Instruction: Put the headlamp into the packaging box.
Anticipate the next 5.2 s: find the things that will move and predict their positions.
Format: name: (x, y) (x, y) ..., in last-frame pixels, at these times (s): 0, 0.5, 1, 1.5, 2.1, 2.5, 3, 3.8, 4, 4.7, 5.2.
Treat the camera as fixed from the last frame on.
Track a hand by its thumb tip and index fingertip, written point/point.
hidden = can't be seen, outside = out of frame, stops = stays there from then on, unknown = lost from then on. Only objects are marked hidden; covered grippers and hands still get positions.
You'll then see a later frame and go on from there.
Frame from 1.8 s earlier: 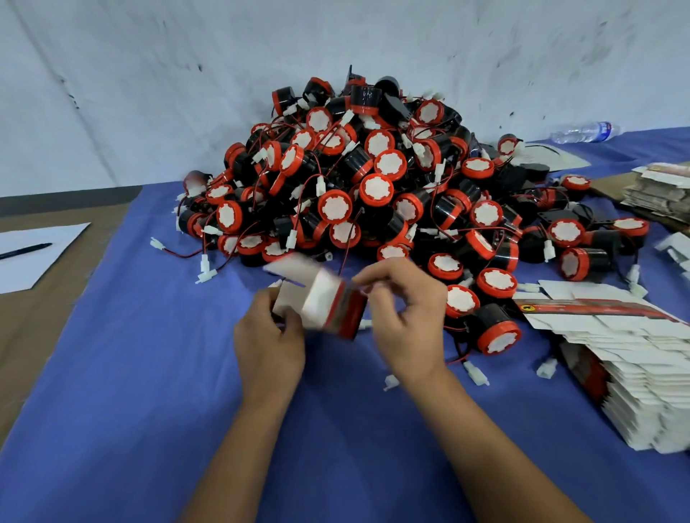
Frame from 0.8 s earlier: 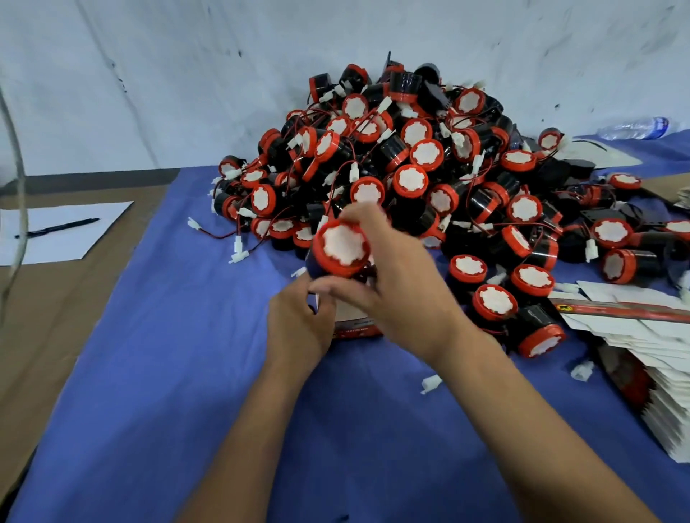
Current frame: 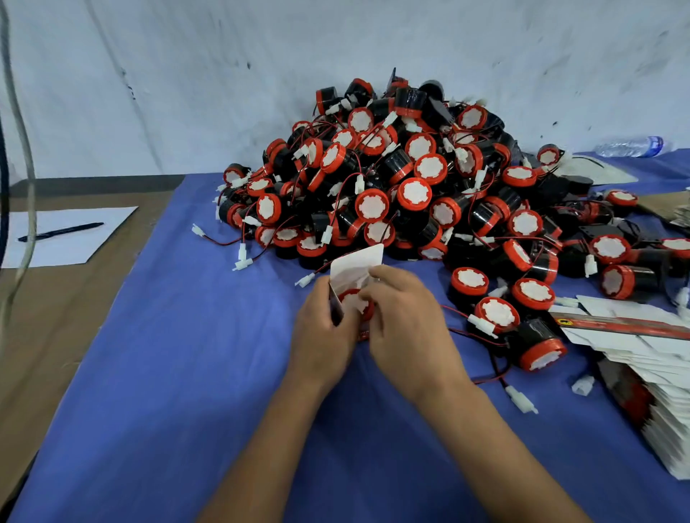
red and white packaging box: (351, 291) (353, 291) (364, 309) (351, 303) (350, 296) (355, 289) (358, 298) (354, 294) (359, 296) (370, 325) (371, 325)
left hand: (358, 301)/(354, 295) (361, 311)/(359, 284) (354, 311)/(363, 290) (362, 303)/(356, 293) (354, 305)/(351, 294) (346, 312)/(350, 292) (357, 307)/(358, 288) (342, 294)/(355, 289) (355, 294)/(356, 291) (347, 315)/(363, 299) (368, 335)/(367, 318)
right hand: (380, 315)/(357, 299) (381, 300)/(378, 303) (367, 291)/(370, 288) (371, 270)/(370, 279) (358, 293)/(353, 295) (339, 298)/(343, 318) (355, 297)/(345, 298) (350, 319)/(347, 334) (363, 326)/(356, 330) (385, 309)/(365, 293) (369, 342)/(364, 303)

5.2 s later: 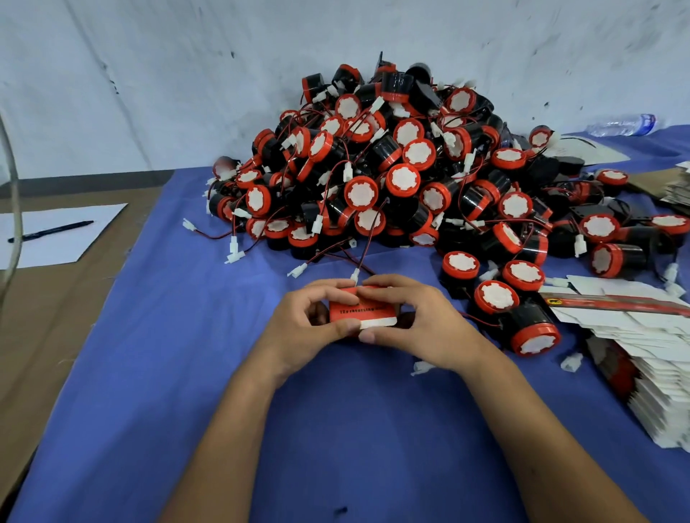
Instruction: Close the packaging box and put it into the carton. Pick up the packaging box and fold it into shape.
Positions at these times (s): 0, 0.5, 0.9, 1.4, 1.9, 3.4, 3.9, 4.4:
red and white packaging box: (615, 304) (615, 304) (615, 304) (615, 304) (615, 304) (615, 304) outside (581, 193)
left hand: (360, 321)/(358, 304) (355, 330)/(354, 306) (359, 333)/(351, 285) (349, 312)/(351, 304) (352, 324)/(349, 318) outside (574, 297)/(572, 310) (473, 215)/(466, 212)
right hand: (360, 329)/(355, 291) (359, 318)/(355, 291) (363, 299)/(353, 277) (373, 309)/(362, 300) (374, 323)/(363, 308) outside (613, 311)/(603, 302) (653, 176)/(670, 221)

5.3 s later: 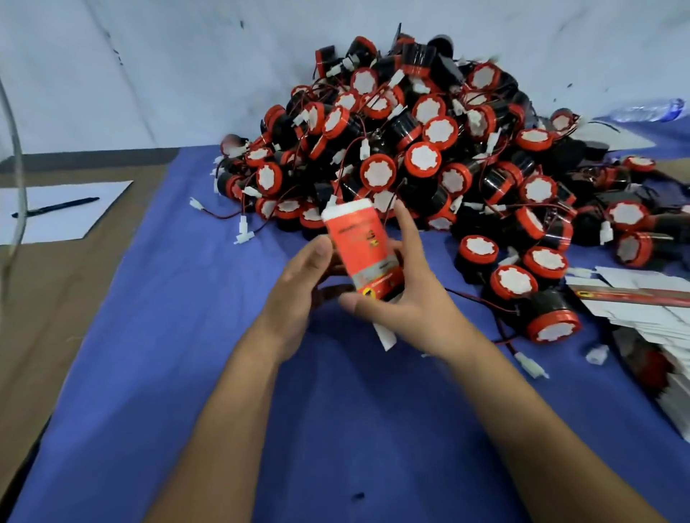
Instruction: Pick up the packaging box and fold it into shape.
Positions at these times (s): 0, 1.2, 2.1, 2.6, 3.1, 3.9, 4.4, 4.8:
red and white packaging box: (364, 257) (370, 280) (367, 273) (383, 268) (362, 262) (371, 265) (357, 271) (365, 274)
left hand: (340, 240)/(359, 247) (372, 265)/(378, 235) (362, 268)/(365, 242) (404, 275)/(378, 220) (340, 242)/(351, 216) (376, 267)/(375, 216) (352, 247)/(348, 229) (359, 251)/(344, 246)
right hand: (344, 298)/(394, 206) (372, 261)/(372, 226) (371, 268)/(383, 226) (393, 250)/(387, 236) (383, 234)/(361, 219) (391, 245)/(372, 223) (362, 261)/(345, 254) (383, 248)/(358, 249)

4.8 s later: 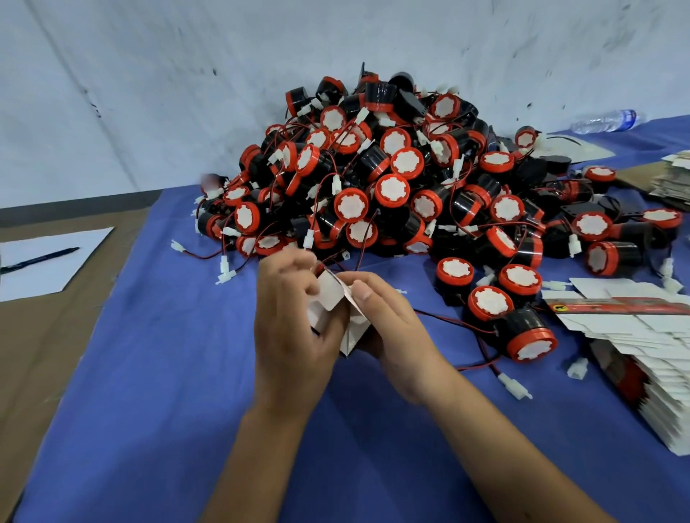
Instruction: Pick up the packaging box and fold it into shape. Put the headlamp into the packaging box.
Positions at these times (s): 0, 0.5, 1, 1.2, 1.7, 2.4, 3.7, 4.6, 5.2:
red and white packaging box: (340, 311) (360, 305) (353, 304) (352, 308) (334, 305) (342, 296) (364, 304) (335, 290) (319, 311)
red and black headlamp: (454, 276) (454, 276) (454, 276) (454, 276) (454, 276) (454, 276) (454, 276) (454, 276) (376, 298)
left hand: (332, 288)/(316, 286) (337, 286)/(341, 262) (333, 288)/(345, 281) (326, 297)/(345, 285) (327, 287)/(308, 251) (355, 301)/(356, 268) (367, 323)/(362, 263) (323, 304)/(333, 287) (299, 311)/(306, 298)
right hand: (354, 285)/(333, 285) (364, 270)/(336, 284) (368, 271)/(322, 281) (378, 266)/(321, 279) (350, 282)/(328, 284) (353, 277)/(330, 273) (369, 309)/(362, 282) (335, 350)/(324, 348) (367, 319)/(371, 269)

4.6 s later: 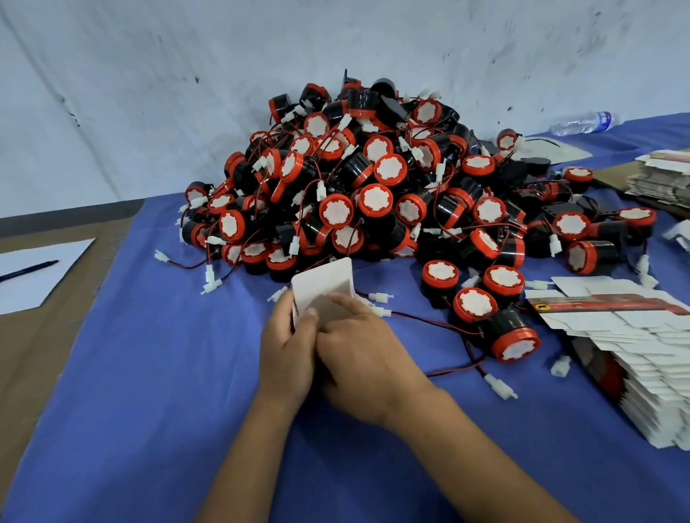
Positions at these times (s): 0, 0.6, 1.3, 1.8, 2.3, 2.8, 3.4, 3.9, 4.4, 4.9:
red and white packaging box: (322, 297) (306, 318) (330, 339) (324, 329) (314, 332) (315, 318) (317, 312) (315, 311) (312, 320) (316, 314)
red and black headlamp: (440, 278) (364, 304) (298, 313) (284, 302) (302, 311) (324, 305) (310, 324) (309, 325) hidden hidden
left hand: (311, 311)/(320, 294) (286, 319)/(293, 306) (306, 313)/(308, 295) (290, 328)/(308, 316) (308, 340)/(311, 298) (321, 328)/(319, 297) (314, 312)/(310, 285) (317, 310)/(312, 295) (316, 345)/(324, 297) (318, 348)/(321, 313)
right hand: (323, 358)/(313, 356) (356, 325)/(357, 275) (308, 326)/(305, 272) (322, 307)/(312, 302) (348, 305)/(338, 304) (308, 312)/(337, 294) (326, 320)/(341, 283) (347, 329)/(344, 338) (315, 324)/(329, 327) (311, 318)/(331, 313)

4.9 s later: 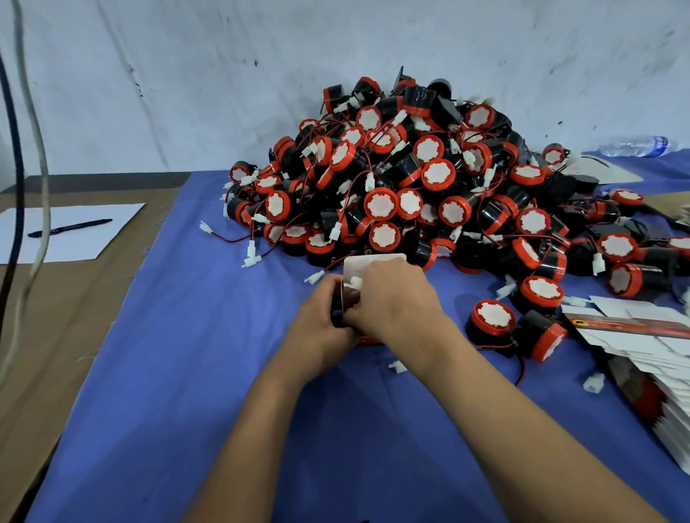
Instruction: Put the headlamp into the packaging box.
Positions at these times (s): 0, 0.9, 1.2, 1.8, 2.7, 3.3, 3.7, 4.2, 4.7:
red and white packaging box: (354, 299) (373, 288) (372, 287) (363, 289) (370, 292) (364, 300) (365, 296) (371, 305) (368, 313)
left hand: (351, 331)/(359, 298) (370, 289)/(367, 301) (371, 298)/(364, 297) (366, 302)/(362, 301) (369, 297)/(367, 302) (374, 326)/(375, 297) (383, 338)/(367, 299) (339, 300)/(341, 270) (347, 303)/(353, 294)
right hand: (350, 301)/(371, 299) (393, 291)/(390, 296) (391, 291)/(384, 292) (367, 295)/(363, 301) (367, 288)/(364, 291) (363, 297)/(350, 304) (387, 324)/(356, 331) (412, 271)/(403, 273) (377, 316)/(369, 284)

